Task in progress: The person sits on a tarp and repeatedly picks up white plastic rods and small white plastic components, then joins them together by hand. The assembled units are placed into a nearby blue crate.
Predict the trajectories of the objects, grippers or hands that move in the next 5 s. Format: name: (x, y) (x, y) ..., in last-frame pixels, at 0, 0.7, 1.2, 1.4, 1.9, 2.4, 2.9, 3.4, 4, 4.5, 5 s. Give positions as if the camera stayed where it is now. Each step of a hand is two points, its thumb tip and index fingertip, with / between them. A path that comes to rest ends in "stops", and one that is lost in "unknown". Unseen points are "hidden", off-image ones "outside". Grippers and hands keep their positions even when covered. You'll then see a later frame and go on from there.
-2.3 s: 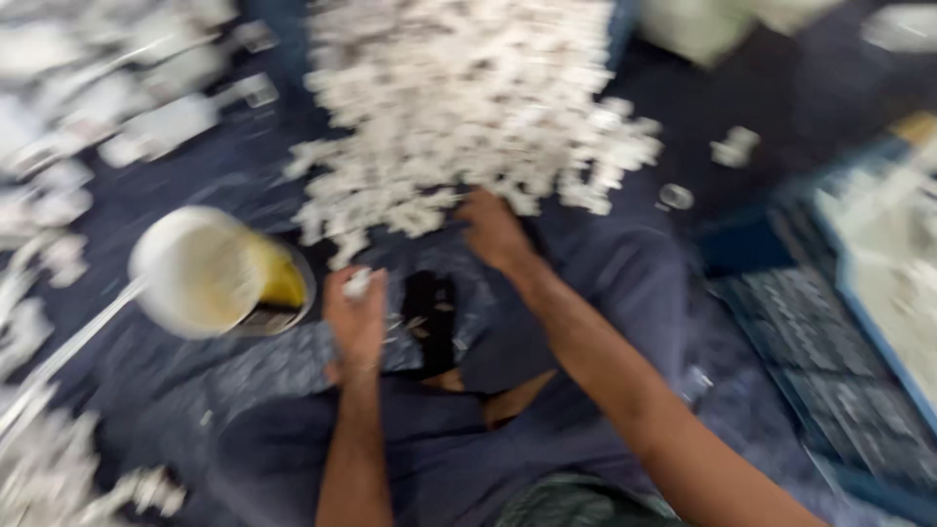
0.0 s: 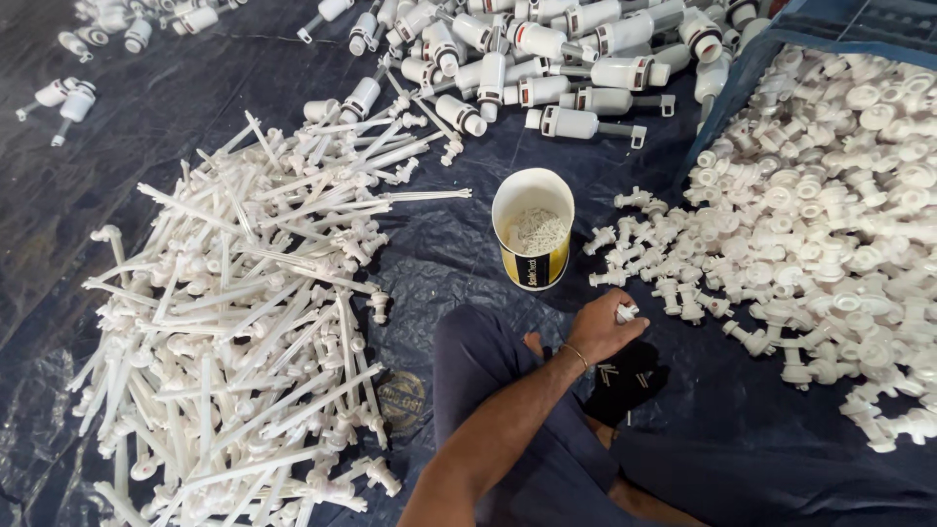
white plastic valve fitting: (627, 312) (634, 311) (632, 300) (629, 299) (640, 309) (667, 338) (669, 359) (641, 313) (633, 306) (660, 336) (664, 342)
white plastic rod: hidden hidden outside (814, 391) (740, 370) (748, 373) (751, 404) (726, 327) (711, 309) (744, 344) (743, 343)
white plastic rod: hidden hidden (856, 350) (734, 339) (698, 334) stops
white plastic rod: hidden hidden hidden outside (821, 414) (799, 407) stops
left hand: (645, 325)/(631, 310) (656, 322)/(641, 306) (656, 308)/(636, 289) (651, 302)/(635, 292) (665, 313)/(652, 304) (693, 350)/(690, 334) (686, 369)/(686, 360) (656, 324)/(649, 315) (650, 312)/(641, 300) (675, 348)/(673, 331) (685, 353)/(681, 333)

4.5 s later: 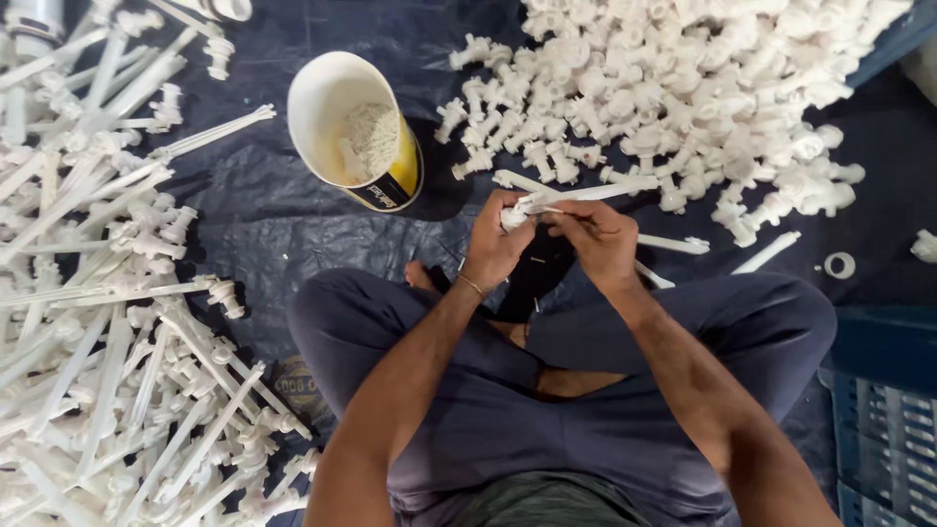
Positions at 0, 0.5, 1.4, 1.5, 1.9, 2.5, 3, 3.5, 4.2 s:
white plastic valve fitting: (514, 215) (518, 222) (517, 240) (526, 236) (532, 237) (589, 96) hidden hidden hidden
white plastic rod: (593, 192) (590, 194) (605, 247) (615, 250) (620, 255) (608, 169) hidden hidden hidden
white plastic rod: (644, 271) (644, 271) (644, 271) (644, 271) (644, 271) (644, 271) (590, 232) (670, 252) (558, 267)
white plastic valve fitting: hidden hidden hidden hidden hidden hidden hidden (607, 184) (532, 200)
left hand: (531, 222)/(525, 203) (541, 226)/(532, 205) (540, 255)/(535, 222) (548, 256)/(531, 222) (557, 257)/(531, 212) (465, 179)/(448, 168) (494, 193)/(483, 188) (514, 208)/(503, 205) (526, 209)/(516, 186)
right hand: (557, 216)/(556, 206) (544, 223)/(550, 213) (539, 247)/(545, 213) (543, 250)/(543, 217) (534, 238)/(541, 227) (581, 205)/(597, 171) (570, 224)/(582, 195) (615, 205)/(615, 173) (546, 198)/(562, 183)

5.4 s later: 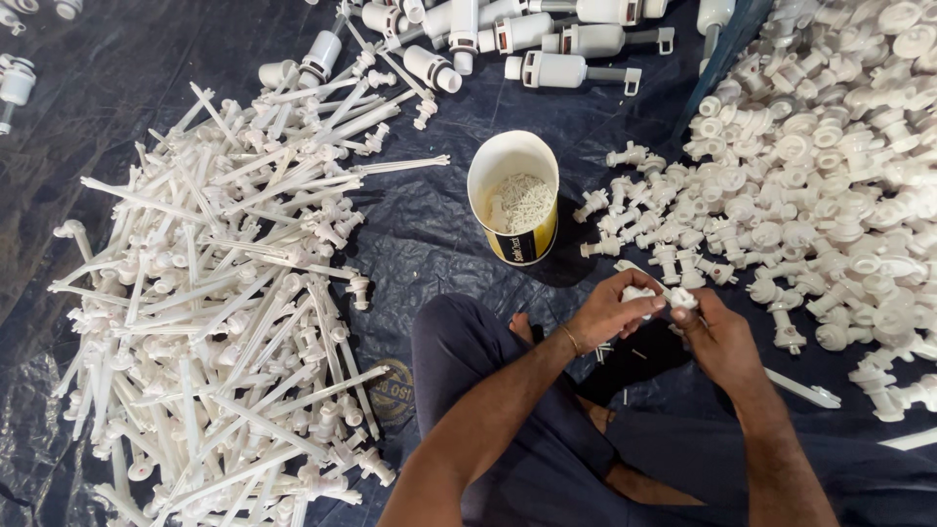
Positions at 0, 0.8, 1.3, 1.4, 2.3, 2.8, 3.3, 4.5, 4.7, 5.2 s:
white plastic rod: (691, 307) (735, 361) (738, 360) (735, 360) (733, 362) (747, 358) (682, 244) (702, 263) (703, 263) (734, 298)
white plastic valve fitting: (638, 299) (649, 312) (649, 311) (648, 311) (649, 310) (649, 311) (600, 264) (612, 273) (613, 274) (640, 299)
left hand: (661, 302)/(658, 296) (666, 326)/(664, 308) (664, 324)/(661, 312) (664, 323)/(662, 311) (663, 323)/(660, 311) (662, 318)/(659, 308) (615, 262)/(607, 258) (633, 275)/(623, 268) (633, 278)/(624, 271) (654, 309)/(651, 290)
right hand: (678, 308)/(682, 298) (648, 334)/(679, 317) (646, 333)/(678, 314) (645, 332)/(678, 311) (648, 332)/(677, 304) (645, 331)/(677, 312) (611, 358)/(607, 331) (633, 359)/(639, 347) (654, 327)/(652, 308) (677, 306)/(682, 300)

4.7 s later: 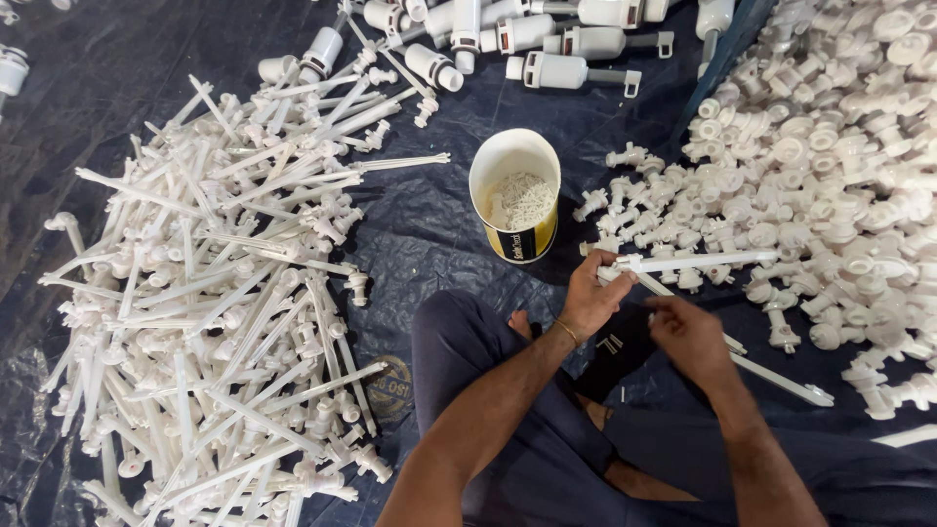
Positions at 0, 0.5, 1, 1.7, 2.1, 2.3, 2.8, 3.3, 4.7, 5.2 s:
white plastic rod: (703, 261) (734, 295) (728, 296) (733, 278) (718, 294) (752, 351) (746, 363) (728, 296) hidden hidden
white plastic rod: (676, 305) (676, 305) (676, 305) (676, 305) (676, 305) (676, 305) (676, 305) (676, 305) (710, 286) (703, 261)
white plastic valve fitting: (613, 271) (639, 296) (636, 298) (649, 308) (641, 310) (639, 311) (646, 311) (703, 233) hidden hidden
white plastic valve fitting: (690, 275) (690, 275) (690, 275) (690, 275) (690, 275) (690, 275) (690, 275) hidden hidden (663, 325)
left hand: (634, 275)/(625, 268) (653, 306)/(651, 287) (654, 311)/(649, 287) (664, 329)/(658, 286) (662, 327)/(659, 298) (663, 323)/(656, 311) (674, 333)/(658, 288) (572, 263)/(570, 247) (636, 288)/(632, 284) (664, 335)/(673, 289)
right hand: (653, 323)/(651, 305) (677, 303)/(681, 297) (663, 307)/(671, 300) (664, 308)/(678, 311) (667, 312)/(674, 305) (664, 326)/(681, 300) (658, 322)/(665, 312) (719, 320)/(727, 313) (699, 320)/(702, 295) (688, 318)/(685, 304)

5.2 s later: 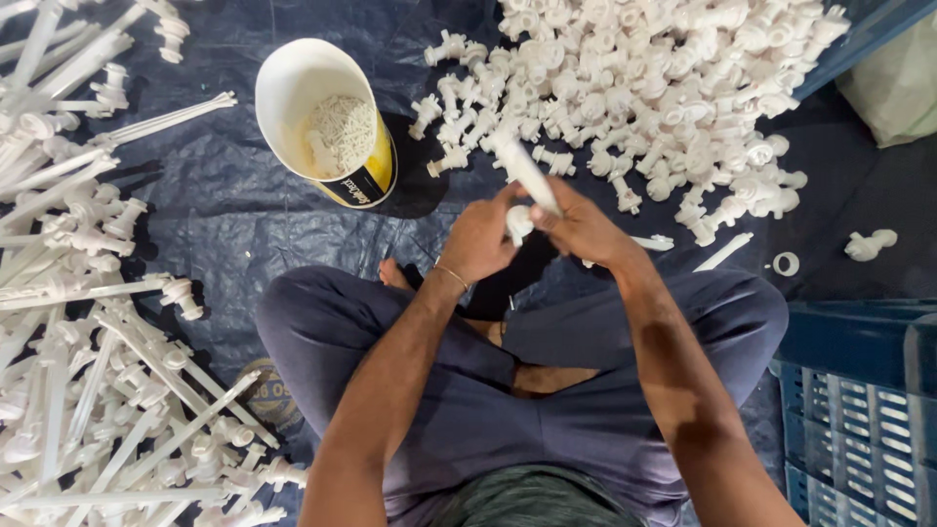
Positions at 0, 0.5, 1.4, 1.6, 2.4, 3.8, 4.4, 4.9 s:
white plastic rod: (530, 179) (668, 164) (641, 215) (721, 207) (606, 125) (547, 165) (594, 169) (545, 197)
white plastic valve fitting: (518, 222) (504, 210) (513, 222) (515, 213) (451, 175) (462, 199) (488, 214) (489, 215)
left hand: (521, 234)/(518, 186) (511, 197)/(506, 188) (521, 228)/(519, 219) (526, 221)/(524, 212) (466, 170)/(456, 166) (478, 198)/(464, 184) (505, 215)/(498, 198) (507, 221)/(494, 196)
right hand: (538, 212)/(532, 197) (580, 199)/(585, 182) (509, 240)/(531, 218) (518, 233)/(536, 210) (477, 265)/(469, 255) (503, 214)/(501, 205) (514, 212)/(516, 206) (500, 213)/(511, 211)

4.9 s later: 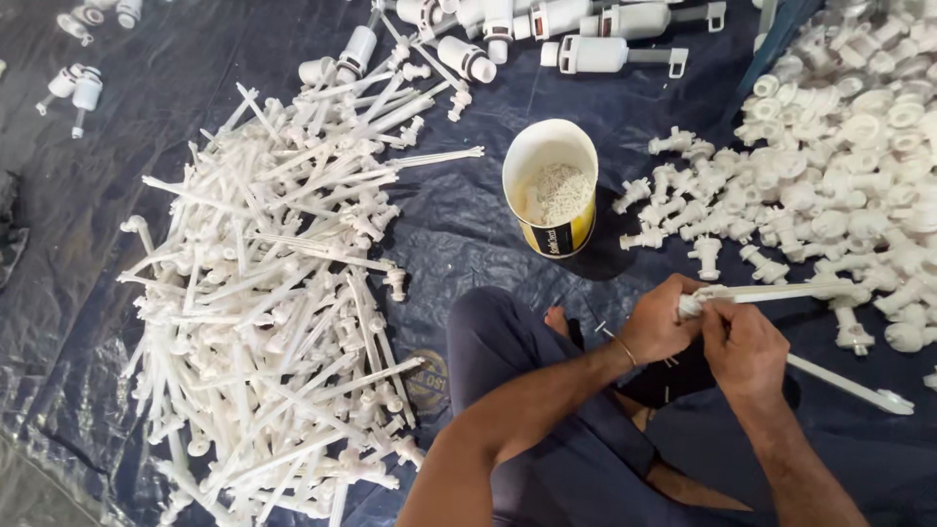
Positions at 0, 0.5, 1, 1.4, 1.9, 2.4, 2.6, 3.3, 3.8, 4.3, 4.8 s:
white plastic rod: (783, 291) (812, 365) (808, 368) (804, 365) (802, 362) (767, 278) (903, 263) hidden hidden hidden hidden
white plastic rod: (827, 376) (827, 376) (827, 376) (827, 376) (827, 376) (827, 376) (827, 376) (818, 357) (821, 339) (787, 331) outside
white plastic valve fitting: (691, 305) (699, 319) (697, 310) (692, 310) (692, 317) (687, 237) outside hidden hidden hidden hidden
white plastic valve fitting: (764, 265) (764, 265) (764, 265) (764, 265) (764, 265) (764, 265) (764, 265) (764, 265) (767, 258) (715, 288) (675, 308)
left hand: (709, 316)/(701, 288) (706, 340)/(709, 305) (726, 331)/(705, 294) (727, 327)/(706, 303) (724, 338)/(694, 316) (664, 248)/(653, 245) (670, 259)/(653, 248) (684, 267)/(677, 258) (694, 274)/(690, 267) (698, 299)/(708, 260) (690, 332)/(692, 339)
right hand: (705, 306)/(718, 307) (708, 326)/(729, 309) (703, 319)/(720, 323) (707, 316)/(716, 318) (703, 325)/(700, 314) (780, 305)/(793, 288) (832, 292)/(827, 282) (769, 348)/(784, 324) (763, 296)/(764, 264) (750, 317)/(726, 291) (923, 515)/(936, 492)

